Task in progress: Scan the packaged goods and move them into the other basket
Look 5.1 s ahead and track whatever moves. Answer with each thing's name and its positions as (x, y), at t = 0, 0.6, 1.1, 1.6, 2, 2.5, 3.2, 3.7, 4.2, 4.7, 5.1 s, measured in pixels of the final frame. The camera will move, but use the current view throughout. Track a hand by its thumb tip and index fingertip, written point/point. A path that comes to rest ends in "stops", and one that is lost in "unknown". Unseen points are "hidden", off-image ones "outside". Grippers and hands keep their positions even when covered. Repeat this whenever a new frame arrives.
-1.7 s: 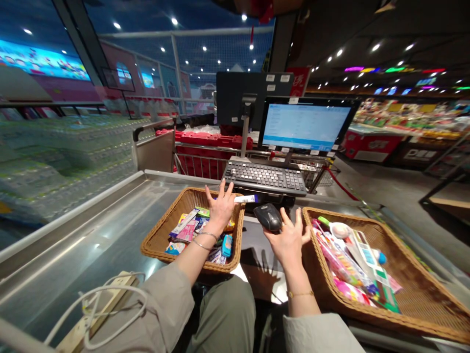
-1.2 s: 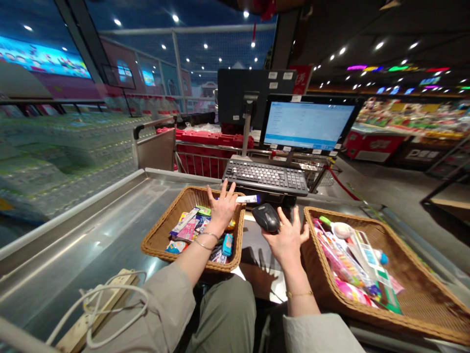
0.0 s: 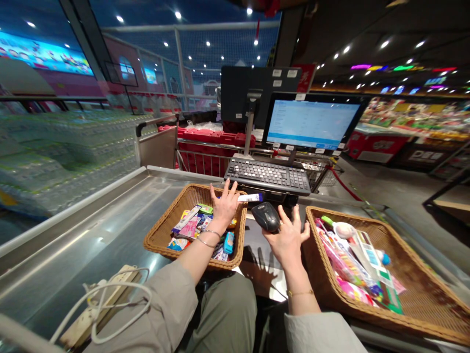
black handheld barcode scanner: (267, 216) (285, 214) (315, 219) (374, 231) (420, 250) (442, 261) (388, 239) (326, 215) (288, 206) (281, 213) (283, 215)
long white candy pack with purple end: (249, 198) (256, 198) (280, 200) (313, 210) (339, 227) (363, 248) (348, 249) stops
left hand: (240, 200)/(242, 196) (249, 202)/(248, 198) (271, 203)/(270, 199) (301, 209)/(299, 205) (327, 219)/(327, 218) (346, 233)/(362, 231) (305, 223)/(310, 205) (246, 209)/(249, 196) (222, 209)/(229, 202) (220, 225)/(227, 220) (219, 220)/(224, 223)
right hand: (267, 227)/(268, 224) (285, 224)/(288, 222) (310, 227)/(316, 227) (359, 233)/(396, 232) (400, 250)/(451, 256) (421, 258)/(466, 267) (373, 242)/(412, 244) (318, 218)/(338, 214) (284, 213)/(289, 213) (279, 221)/(283, 218) (280, 223)/(285, 218)

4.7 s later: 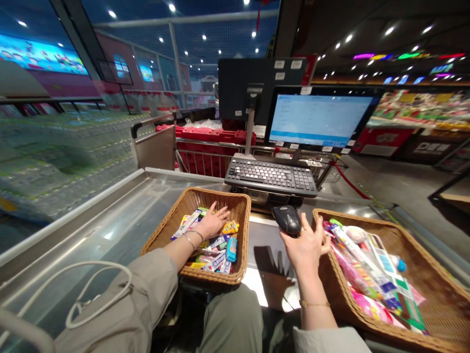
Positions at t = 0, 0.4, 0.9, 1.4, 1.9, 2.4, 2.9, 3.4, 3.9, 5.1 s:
yellow-orange candy package: (230, 227) (230, 227) (230, 227) (225, 227) (225, 228) (227, 227) (225, 226) (229, 206) (246, 200) (268, 206)
left hand: (222, 230)/(229, 224) (221, 225)/(227, 227) (227, 221)/(228, 224) (220, 218)/(219, 223) (223, 226)/(222, 213) (223, 232)/(220, 222) (223, 232)/(222, 222) (223, 210)/(224, 202) (240, 204)/(241, 191) (255, 207)/(259, 194)

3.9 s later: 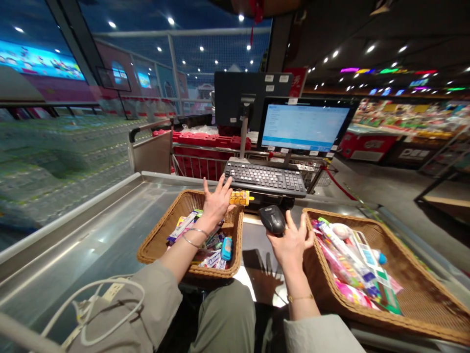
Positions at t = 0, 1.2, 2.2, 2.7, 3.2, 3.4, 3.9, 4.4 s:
black handheld barcode scanner: (272, 219) (273, 219) (317, 223) (369, 239) (431, 263) (446, 271) (440, 272) (385, 242)
yellow-orange candy package: (239, 198) (256, 202) (277, 205) (311, 216) (351, 238) (360, 244) (408, 310) (408, 310)
left hand: (234, 205)/(236, 192) (249, 207)/(252, 195) (269, 210)/(269, 195) (303, 224)/(301, 207) (339, 240)/(335, 224) (347, 246)/(344, 230) (342, 239)/(349, 223) (305, 227)/(305, 205)
right hand: (271, 228)/(274, 226) (272, 227)/(275, 223) (310, 229)/(328, 221) (354, 243)/(384, 240) (410, 264)/(452, 269) (420, 268)/(463, 275) (419, 271)/(460, 279) (371, 246)/(399, 244)

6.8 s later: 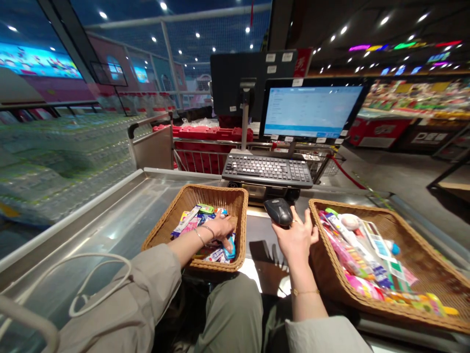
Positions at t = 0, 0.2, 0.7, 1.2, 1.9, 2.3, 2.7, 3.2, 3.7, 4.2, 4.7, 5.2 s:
small light-blue candy case: (230, 249) (229, 250) (227, 250) (224, 233) (215, 226) (217, 224) (219, 225) (220, 216) (232, 202) (248, 195) (259, 195) (261, 195)
left hand: (230, 247)/(232, 237) (225, 251)/(233, 240) (220, 251)/(225, 241) (219, 238)/(218, 229) (212, 224)/(207, 227) (218, 232)/(211, 222) (215, 232)/(216, 225) (215, 218)/(215, 218) (225, 204)/(227, 202) (239, 198)/(243, 193) (249, 198)/(252, 195) (251, 198)/(254, 195)
right hand: (275, 220)/(279, 217) (275, 220)/(280, 216) (275, 220)/(282, 215) (275, 221)/(279, 217) (276, 222)/(281, 218) (276, 222)/(283, 216) (277, 222)/(285, 214) (277, 222)/(283, 214) (278, 219)/(283, 218) (285, 220)/(289, 218) (286, 225)/(289, 222) (283, 224)/(285, 222)

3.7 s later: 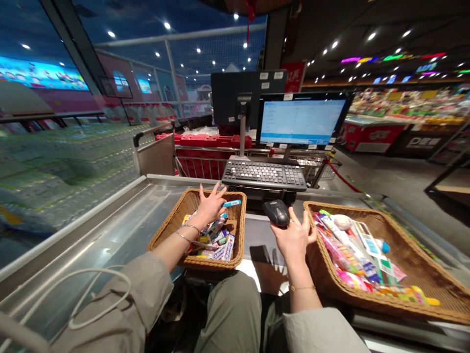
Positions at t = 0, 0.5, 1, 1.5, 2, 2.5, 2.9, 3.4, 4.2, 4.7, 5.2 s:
black handheld barcode scanner: (277, 213) (281, 211) (280, 213) (278, 212) (276, 213) (275, 214) (282, 212) (327, 216) (422, 231) (415, 234) (328, 204)
small light-blue candy case: (231, 204) (245, 197) (254, 196) (256, 196) (257, 197) (257, 196) (261, 195) (294, 201) (351, 219) (368, 231) (368, 231)
left hand: (225, 206)/(227, 205) (237, 200)/(242, 196) (247, 201)/(249, 197) (249, 201)/(251, 197) (250, 200)/(252, 198) (250, 201)/(252, 197) (254, 201)/(256, 197) (290, 208)/(290, 202) (349, 223)/(350, 216) (337, 226)/(336, 208) (269, 212)/(266, 196)
right hand: (274, 219)/(278, 218) (279, 220)/(284, 219) (280, 224)/(283, 222) (278, 224)/(280, 222) (278, 224)/(278, 222) (277, 225)/(277, 221) (284, 223)/(288, 215) (323, 225)/(331, 223) (411, 236)/(440, 240) (404, 237)/(442, 240) (322, 210)/(336, 209)

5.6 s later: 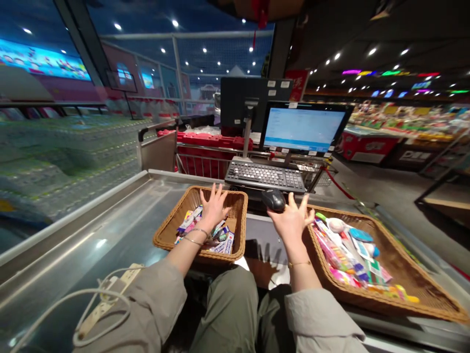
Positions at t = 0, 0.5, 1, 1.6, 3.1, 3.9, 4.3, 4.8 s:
black handheld barcode scanner: (274, 200) (247, 204) (246, 207) (247, 208) (248, 209) (253, 207) stops
green gum pack with striped label: hidden hidden hidden hidden (224, 214) (236, 196) (242, 195) (244, 195)
left hand: (228, 206)/(229, 193) (216, 213)/(224, 205) (217, 221)/(225, 228) (220, 222)/(219, 226) (213, 209)/(217, 206) (224, 198)/(228, 192) (231, 200)/(235, 192) (233, 200)/(237, 192)
right hand: (271, 207)/(276, 207) (247, 212)/(251, 209) (245, 214)/(249, 212) (246, 214)/(250, 214) (248, 215)/(252, 215) (253, 214)/(256, 213) stops

